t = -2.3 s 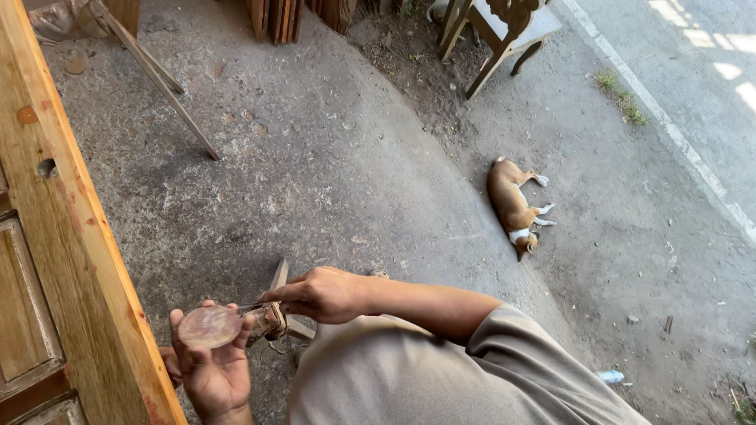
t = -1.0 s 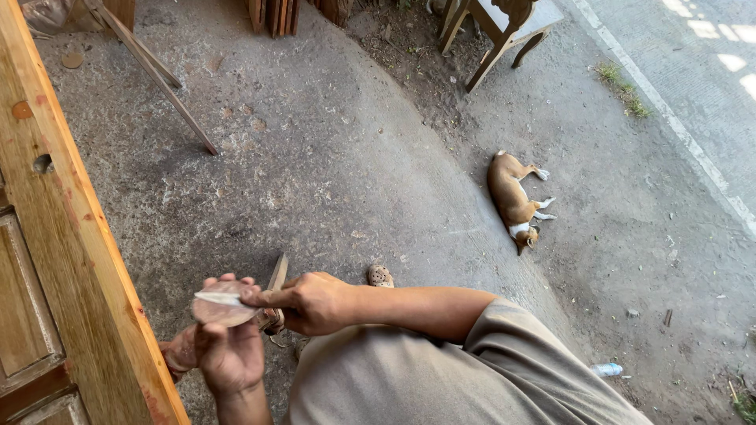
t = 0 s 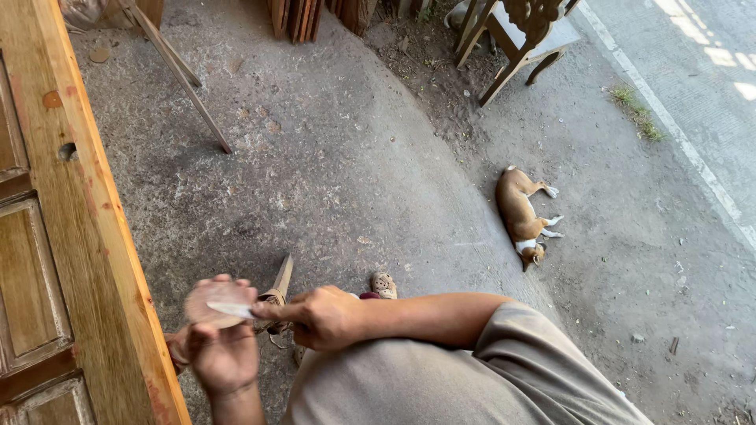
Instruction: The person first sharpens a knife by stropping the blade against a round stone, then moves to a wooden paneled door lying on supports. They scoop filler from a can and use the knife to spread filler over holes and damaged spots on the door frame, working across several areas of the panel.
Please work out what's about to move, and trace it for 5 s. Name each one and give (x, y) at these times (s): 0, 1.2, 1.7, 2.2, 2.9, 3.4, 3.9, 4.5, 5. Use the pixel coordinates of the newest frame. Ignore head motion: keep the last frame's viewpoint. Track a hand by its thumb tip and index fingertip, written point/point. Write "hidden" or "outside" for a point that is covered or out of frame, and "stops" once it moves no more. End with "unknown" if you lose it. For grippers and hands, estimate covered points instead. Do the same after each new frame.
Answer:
knife with dark handle: (254, 313) (234, 297) (255, 304) (261, 287) (263, 301) (279, 273) (321, 261) (332, 271) (284, 300)
round pinkish sharpening stone: (219, 305) (215, 302) (218, 294) (252, 287) (231, 298) (272, 284) (224, 300) (249, 300) (261, 296)
left hand: (216, 327)/(221, 276) (210, 272)/(213, 259) (236, 311)/(234, 279) (232, 310)/(231, 272) (231, 311)/(231, 272) (251, 296)/(255, 266) (204, 324)/(201, 284) (236, 317)/(232, 281) (251, 320)/(257, 271)
right hand: (298, 328)/(253, 305) (275, 335)/(242, 302) (291, 325)/(255, 298) (295, 322)/(262, 288) (304, 320)/(261, 298) (315, 308)/(276, 277) (340, 276)/(319, 255) (348, 279)/(327, 268) (322, 328)/(288, 297)

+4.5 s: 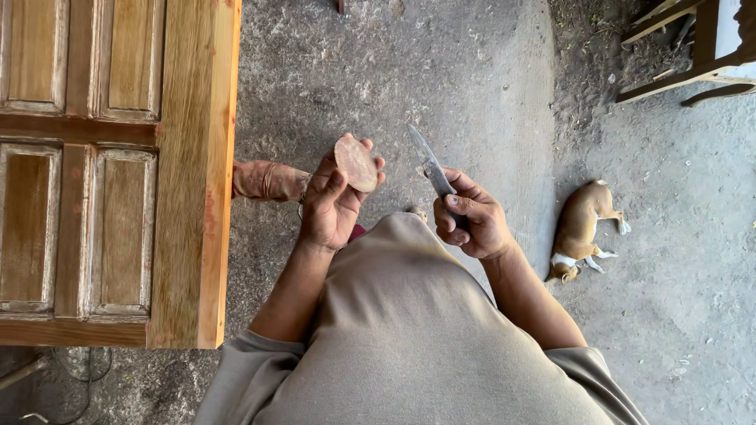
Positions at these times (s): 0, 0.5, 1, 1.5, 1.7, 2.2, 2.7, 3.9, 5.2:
knife with dark handle: (439, 181) (385, 182) (378, 182) (379, 158) (376, 179) (367, 164) hidden (354, 168) (352, 183)
round pinkish sharpening stone: (356, 164) (371, 166) (340, 152) (373, 167) (359, 160) (356, 172) hidden (351, 172) (323, 162)
left hand: (339, 173)/(347, 137) (357, 183)/(375, 140) (331, 171)/(344, 123) (344, 179)/(363, 134) (348, 180)/(364, 135) (319, 173)/(362, 142) (334, 115)/(338, 105) (330, 180)/(358, 144) (312, 181)/(328, 138)
right hand: (452, 196)/(436, 176) (403, 227)/(392, 182) (395, 221)/(382, 178) (397, 214)/(388, 164) (395, 221)/(380, 173) (386, 207)/(372, 162) (349, 209)/(342, 171) (374, 213)/(362, 158) (385, 226)/(363, 175)

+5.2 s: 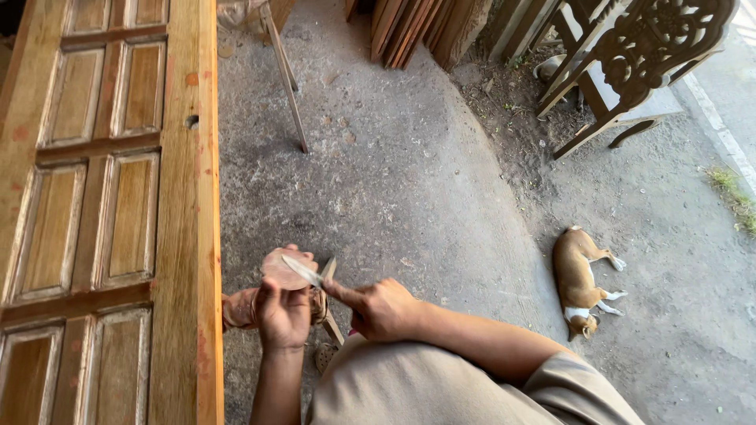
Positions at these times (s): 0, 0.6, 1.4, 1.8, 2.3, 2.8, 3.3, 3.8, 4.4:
knife with dark handle: (318, 280) (316, 271) (320, 256) (318, 265) (351, 242) (416, 170) (379, 150) (304, 80) (233, 87)
round pinkish sharpening stone: (287, 268) (295, 271) (316, 270) (309, 274) (326, 235) (415, 182) (350, 134) (211, 111) (200, 88)
left hand: (278, 284)/(290, 249) (285, 285)/(296, 252) (294, 279)/(304, 249) (292, 280)/(304, 254) (314, 239)/(325, 222) (401, 179)/(401, 167) (340, 138)/(344, 128) (198, 118)/(195, 110) (188, 97)/(187, 96)
right hand: (356, 312)/(325, 271) (354, 308)/(322, 268) (357, 300)/(328, 260) (354, 310)/(325, 270) (381, 277)/(354, 241) (443, 210)/(422, 174) (413, 173)/(383, 145) (327, 90)/(304, 86) (263, 79)/(236, 80)

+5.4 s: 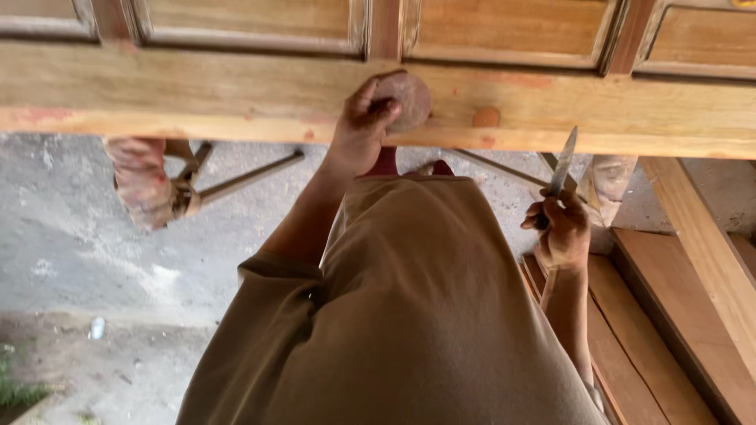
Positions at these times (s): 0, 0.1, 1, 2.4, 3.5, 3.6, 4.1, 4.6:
knife with dark handle: (556, 183) (547, 175) (445, 84) (106, 322) outside outside outside outside
round pinkish sharpening stone: (402, 103) (408, 97) (430, 121) (139, 334) outside outside outside hidden
left hand: (398, 104)/(403, 77) (402, 94)/(409, 72) (412, 120)/(409, 114) (144, 339)/(151, 335) outside outside outside outside
right hand: (550, 200)/(545, 192) (535, 199)/(533, 189) (439, 114)/(449, 99) (131, 334)/(132, 328) outside outside outside outside

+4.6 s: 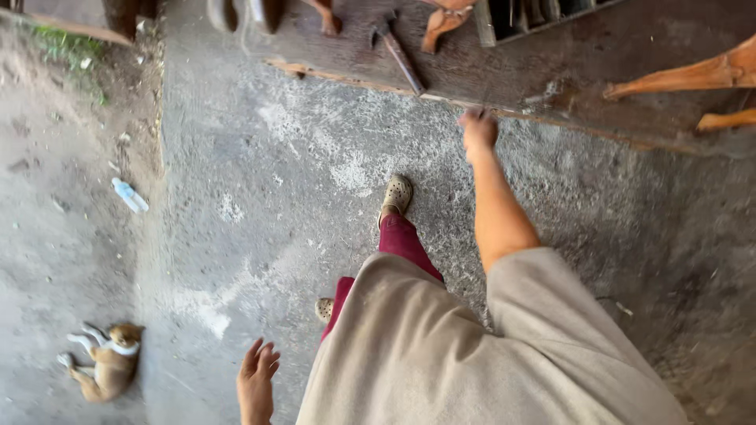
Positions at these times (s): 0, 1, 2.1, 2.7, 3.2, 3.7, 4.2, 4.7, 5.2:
knife with dark handle: (395, 232) (212, 337) outside outside outside outside outside outside outside
left hand: (265, 350)/(261, 339) outside outside outside outside outside outside outside outside
right hand: (463, 105)/(466, 109) (227, 346)/(230, 335) outside outside outside outside outside outside outside

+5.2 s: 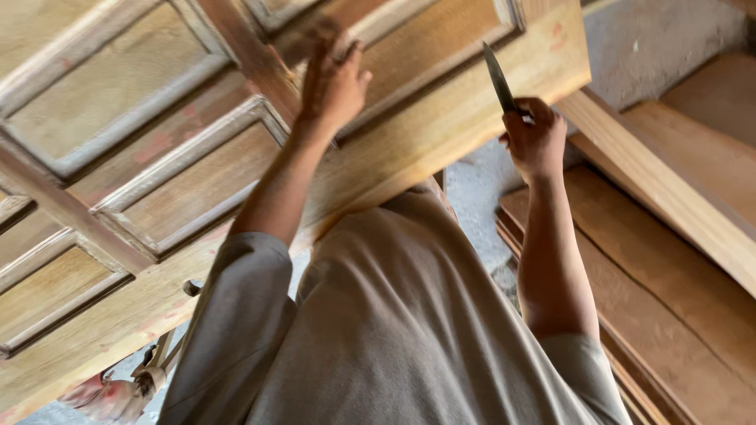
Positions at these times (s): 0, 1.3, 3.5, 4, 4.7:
knife with dark handle: (506, 98) (516, 49) (542, 211) (503, 191) (472, 168)
left hand: (369, 78)/(356, 45) outside (275, 137)/(249, 106) (317, 203)/(292, 181) (337, 195)/(316, 167)
right hand: (509, 115)/(506, 111) (523, 54)/(518, 47) (544, 223)/(544, 206) (514, 204)/(509, 192) (475, 181)/(477, 164)

